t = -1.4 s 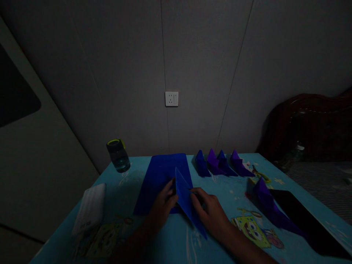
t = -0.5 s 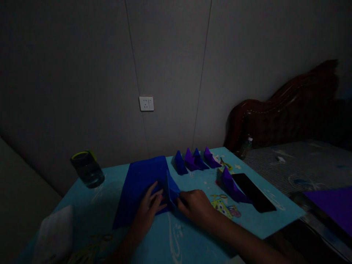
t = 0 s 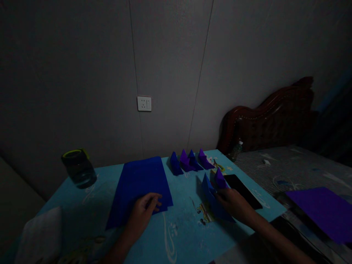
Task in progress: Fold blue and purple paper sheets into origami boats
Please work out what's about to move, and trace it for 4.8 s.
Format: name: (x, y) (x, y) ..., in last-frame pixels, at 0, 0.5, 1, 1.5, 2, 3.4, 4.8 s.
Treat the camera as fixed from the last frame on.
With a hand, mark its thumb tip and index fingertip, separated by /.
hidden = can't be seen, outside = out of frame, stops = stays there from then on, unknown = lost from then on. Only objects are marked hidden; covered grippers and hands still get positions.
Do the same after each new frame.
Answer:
blue paper sheet: (141, 187) (141, 187) (141, 187) (145, 186) (147, 187) (161, 198) (156, 193)
left hand: (158, 196)/(162, 197) (158, 195)/(161, 198) (157, 195)/(160, 197) (132, 190)/(135, 185) (127, 187)/(127, 183) (133, 183)/(135, 180) (143, 188)/(143, 181)
right hand: (215, 194)/(218, 203) (216, 191)/(215, 195) (219, 189)/(219, 191) (168, 191)/(168, 193) (168, 189)/(167, 184) (178, 178)/(178, 179) (173, 181)/(176, 174)

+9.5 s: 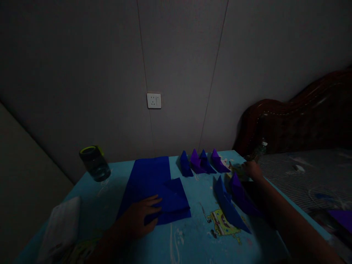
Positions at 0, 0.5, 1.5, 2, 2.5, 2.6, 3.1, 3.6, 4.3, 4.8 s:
blue paper sheet: (165, 201) (164, 202) (163, 205) (163, 204) (160, 204) (161, 204) (162, 203) (163, 200) (168, 192) (168, 192)
left hand: (156, 221)/(164, 209) (156, 223)/(164, 210) (156, 223)/(164, 210) (153, 228)/(160, 210) (153, 219)/(154, 220) (153, 214)/(155, 214) (154, 210)/(159, 194) (157, 204)/(159, 197) (157, 197)/(157, 194) (153, 193)/(150, 186)

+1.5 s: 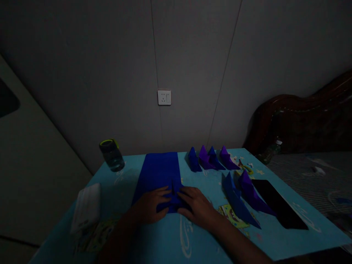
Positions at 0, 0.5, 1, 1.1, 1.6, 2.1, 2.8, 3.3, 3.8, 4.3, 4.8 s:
blue paper sheet: (173, 196) (173, 195) (170, 195) (171, 195) (172, 194) (173, 192) (178, 184) (177, 184) (175, 181) (177, 181) (179, 179)
left hand: (167, 211)/(174, 200) (164, 215)/(170, 200) (164, 208)/(165, 209) (164, 203)/(165, 204) (164, 200)/(169, 186) (168, 194)/(169, 188) (168, 188)/(167, 186) (164, 184)/(161, 178) (156, 177)/(153, 172) (160, 178)/(157, 171) (163, 181)/(162, 181)
right hand: (179, 212)/(177, 193) (179, 204)/(176, 199) (178, 204)/(176, 200) (178, 200)/(176, 198) (180, 194)/(180, 184) (190, 186)/(191, 176) (197, 180)/(197, 177) (197, 181)/(195, 184) (194, 182)/(194, 188) (196, 181)/(196, 187) (200, 178)/(197, 184)

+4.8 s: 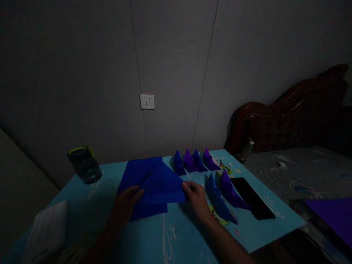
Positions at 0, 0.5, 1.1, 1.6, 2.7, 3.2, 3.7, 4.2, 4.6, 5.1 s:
blue paper sheet: (162, 186) (162, 185) (160, 185) (161, 183) (164, 179) (162, 179) (163, 179) (160, 180) (160, 178) (162, 177)
left hand: (144, 189)/(144, 189) (143, 188)/(140, 189) (141, 188)/(137, 189) (144, 189)/(139, 193) (143, 188)/(137, 176) (140, 187)/(136, 183) (141, 188)/(137, 184) (138, 187)/(136, 185) (138, 186)/(136, 184) (142, 189)/(140, 180)
right hand: (182, 182)/(180, 188) (182, 183)/(179, 187) (180, 186)/(180, 188) (183, 183)/(182, 186) (186, 182)/(193, 175) (184, 182)/(183, 181) (186, 182)/(188, 175) (181, 185)/(180, 184) (180, 188)/(178, 181) (185, 185)/(183, 179)

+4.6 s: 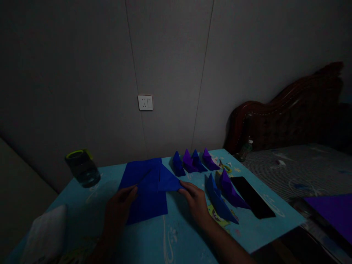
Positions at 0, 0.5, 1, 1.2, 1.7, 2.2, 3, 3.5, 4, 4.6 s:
blue paper sheet: (159, 180) (162, 178) (161, 180) (161, 180) (161, 182) (162, 181) (158, 190) (156, 198) (157, 205) (159, 210)
left hand: (137, 188)/(135, 186) (142, 191)/(139, 182) (138, 192)/(136, 184) (136, 192)/(135, 185) (146, 200)/(149, 189) (165, 210)/(171, 194) (152, 193)/(152, 188) (152, 195)/(146, 186) (153, 201)/(148, 187) (154, 198)/(156, 193)
right hand: (179, 190)/(178, 182) (185, 186)/(183, 180) (182, 188)/(181, 180) (183, 189)/(180, 182) (176, 195)/(172, 185) (168, 197)/(162, 192) (167, 198)/(159, 202) (162, 209)/(160, 218) (169, 213)/(162, 200) (169, 205)/(166, 209)

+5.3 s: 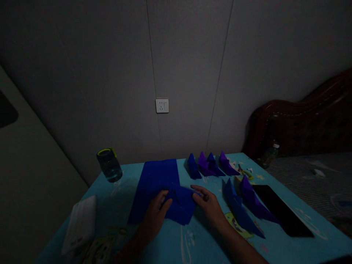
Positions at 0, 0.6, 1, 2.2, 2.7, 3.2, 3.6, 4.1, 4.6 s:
blue paper sheet: (180, 203) (179, 200) (182, 203) (176, 199) (173, 205) (176, 203) (179, 205) (180, 217) (181, 214)
left hand: (172, 197)/(173, 194) (166, 193)/(165, 183) (177, 208)/(178, 191) (179, 207)/(174, 200) (171, 202)/(174, 190) (171, 197)/(166, 182) (175, 205)/(175, 202) (179, 218)/(175, 202) (179, 214)/(172, 197)
right hand: (192, 194)/(189, 188) (188, 204)/(179, 201) (186, 205)/(183, 208) (177, 202)/(180, 203) (181, 219)/(175, 194) (180, 218)/(177, 188) (178, 206)/(180, 206) (180, 211)/(184, 221) (180, 204)/(187, 214)

